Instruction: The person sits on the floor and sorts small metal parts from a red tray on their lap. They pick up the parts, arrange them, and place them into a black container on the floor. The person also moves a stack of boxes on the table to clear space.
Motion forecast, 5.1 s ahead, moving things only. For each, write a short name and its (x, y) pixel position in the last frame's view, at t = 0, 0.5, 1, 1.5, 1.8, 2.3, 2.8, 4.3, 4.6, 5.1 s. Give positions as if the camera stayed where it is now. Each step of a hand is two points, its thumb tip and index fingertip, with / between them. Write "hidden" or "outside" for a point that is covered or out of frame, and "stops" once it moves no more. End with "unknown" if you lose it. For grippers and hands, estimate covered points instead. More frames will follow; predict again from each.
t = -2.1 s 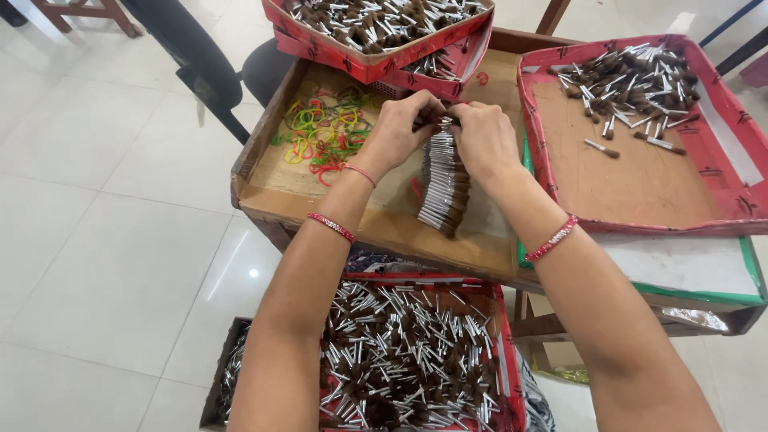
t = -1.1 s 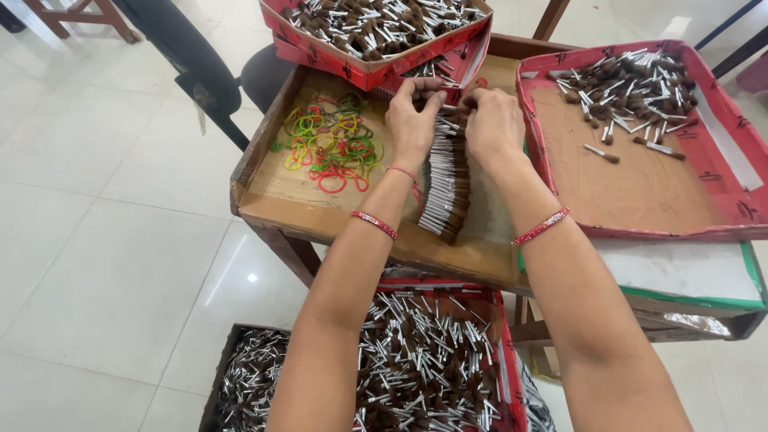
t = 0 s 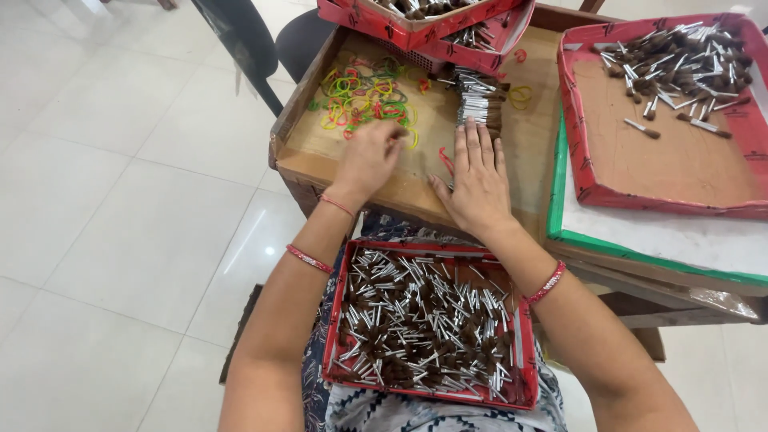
bunch of brown brush heads with silver ferrules: (467, 181) (467, 181) (460, 182) (460, 189) (463, 183) (454, 269) (416, 314) (428, 322) (442, 326) (438, 322)
red rubber band: (446, 160) (384, 142) (387, 148) stops
left hand: (401, 143)/(402, 135) (362, 138)/(364, 125) (377, 242)/(381, 230) (359, 295)/(364, 286) (354, 295)/(361, 286) (453, 319)/(447, 242) (430, 351)/(418, 277) (424, 283)/(426, 258) (437, 300)/(437, 275) (435, 295)/(436, 271)
right hand: (433, 177)/(464, 126) (431, 187)/(465, 129) (460, 195)/(462, 155) (461, 203)/(459, 168) (457, 203)/(471, 181) (449, 261)/(443, 246) (403, 309)/(401, 286) (425, 280)/(402, 274) (434, 285)/(411, 266) (433, 280)/(417, 261)

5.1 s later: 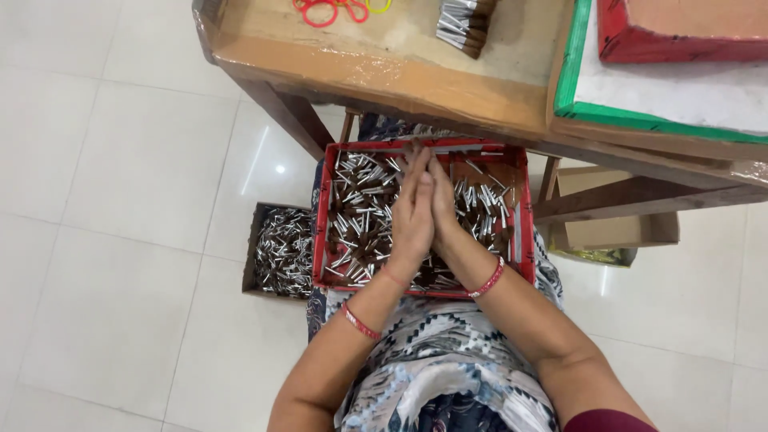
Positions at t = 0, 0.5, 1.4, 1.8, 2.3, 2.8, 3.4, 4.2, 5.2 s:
bunch of brown brush heads with silver ferrules: (430, 202) (427, 207) (444, 208) (425, 205) (425, 205) (426, 201) (448, 202) (432, 213) (430, 206)
left hand: (425, 175)/(427, 150) (420, 176)/(420, 151) (438, 182)/(439, 156) (405, 157)/(402, 134) (404, 160)/(400, 135) (410, 156)/(405, 131) (443, 179)/(443, 150) (420, 171)/(420, 148) (412, 168)/(409, 148)
right hand: (427, 165)/(411, 149) (425, 171)/(408, 154) (429, 169)/(413, 152) (433, 178)/(415, 171) (432, 176)/(413, 168) (431, 169)/(413, 159) (443, 165)/(420, 145) (436, 176)/(421, 157) (445, 182)/(425, 176)

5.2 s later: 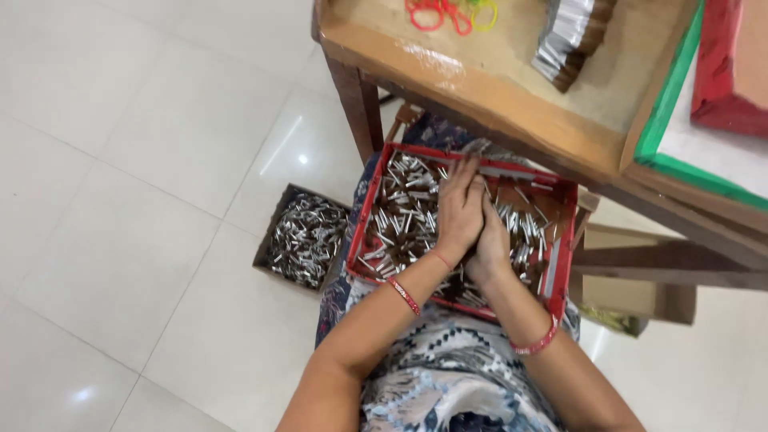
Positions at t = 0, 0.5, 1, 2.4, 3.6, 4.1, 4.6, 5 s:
bunch of brown brush heads with silver ferrules: (479, 218) (478, 221) (477, 220) (497, 229) (489, 233) (490, 226) (489, 229) (496, 232)
left hand: (478, 178)/(477, 157) (479, 175)/(479, 150) (475, 175)/(475, 151) (500, 205)/(503, 184) (493, 196)/(495, 173) (492, 188)/(496, 167) (492, 193)/(493, 173) (506, 203)/(517, 182)
right hand: (498, 200)/(476, 190) (497, 186)/(479, 176) (493, 192)/(476, 182) (494, 194)/(478, 176) (495, 201)/(474, 190) (500, 194)/(479, 184) (499, 200)/(476, 193) (516, 195)/(494, 173)

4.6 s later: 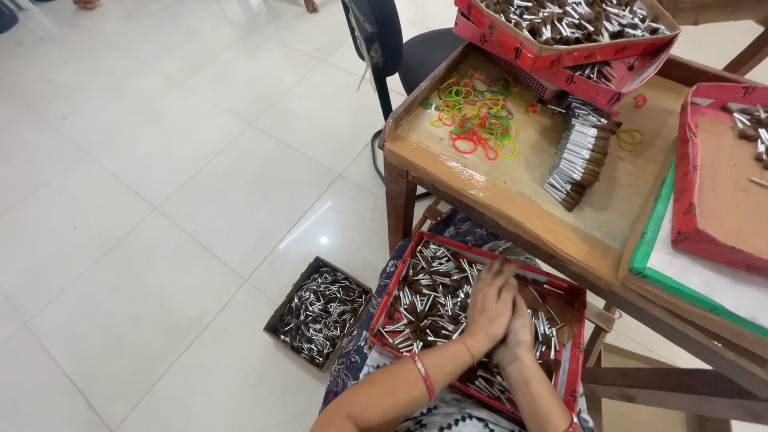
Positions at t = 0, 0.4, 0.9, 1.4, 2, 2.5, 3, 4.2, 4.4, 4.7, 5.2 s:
bunch of brown brush heads with silver ferrules: (506, 318) (514, 321) (513, 323) (519, 320) (503, 312) (507, 312) (509, 314) (533, 316) stops
left hand: (512, 283)/(513, 266) (524, 292)/(535, 276) (522, 288)/(529, 273) (530, 294)/(534, 273) (506, 270)/(508, 250) (511, 266)/(513, 249) (517, 271)/(519, 251) (540, 292)/(543, 270) (542, 300)/(548, 278) (545, 301)/(552, 280) (549, 297)/(553, 277)
right hand: (517, 293)/(495, 285) (532, 289)/(513, 268) (528, 292)/(507, 274) (529, 293)/(514, 269) (522, 293)/(503, 278) (525, 293)/(507, 282) (529, 292)/(508, 276) (526, 284)/(504, 269) (535, 286)/(517, 265) (567, 286)/(527, 261) (564, 290)/(528, 262)

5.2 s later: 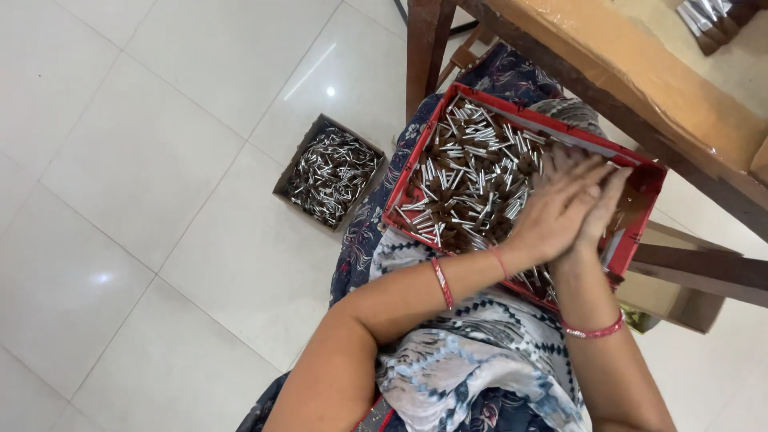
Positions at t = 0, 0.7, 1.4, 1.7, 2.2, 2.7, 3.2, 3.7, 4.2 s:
bunch of brown brush heads with silver ferrules: (576, 211) (578, 213) (562, 204) (571, 213) (543, 205) stops
single brush head with silver ferrule: hidden hidden hidden hidden hidden hidden hidden (507, 237) (515, 250)
left hand: (595, 191)/(605, 165) (592, 196)/(605, 171) (571, 167)/(579, 140) (587, 187)/(598, 164) (477, 188)/(489, 178) (407, 209)/(408, 204) (468, 240)/(464, 230) (486, 224)/(494, 223) (513, 244)/(509, 241)
right hand: (620, 183)/(575, 145) (624, 172)/(581, 146) (612, 180)/(578, 155) (616, 174)/(569, 155) (596, 183)/(572, 167) (525, 222)/(534, 200) (478, 252)/(475, 225) (519, 247)/(514, 233) (513, 260)/(506, 254)

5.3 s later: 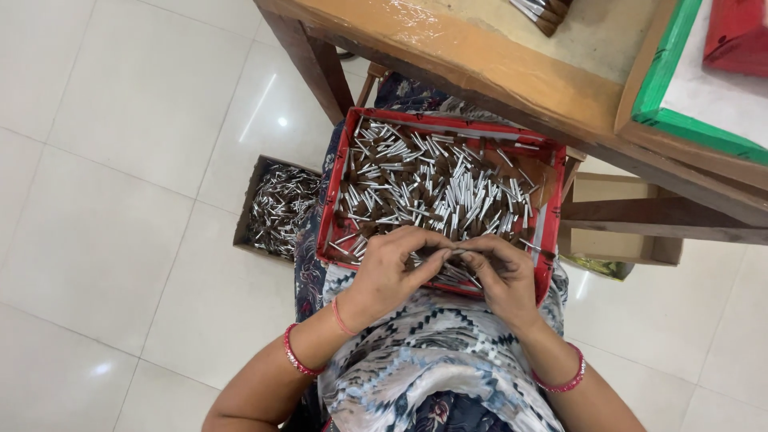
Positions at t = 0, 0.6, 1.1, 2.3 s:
single brush head with silver ferrule: (457, 251) (460, 258) (473, 224) (467, 228)
left hand: (445, 255)/(447, 244) (452, 190)/(448, 178) (461, 229)/(467, 210) (447, 221)/(437, 216)
right hand: (467, 255)/(460, 247) (467, 259)/(464, 254) (468, 233)/(474, 211) (470, 240)/(469, 226)

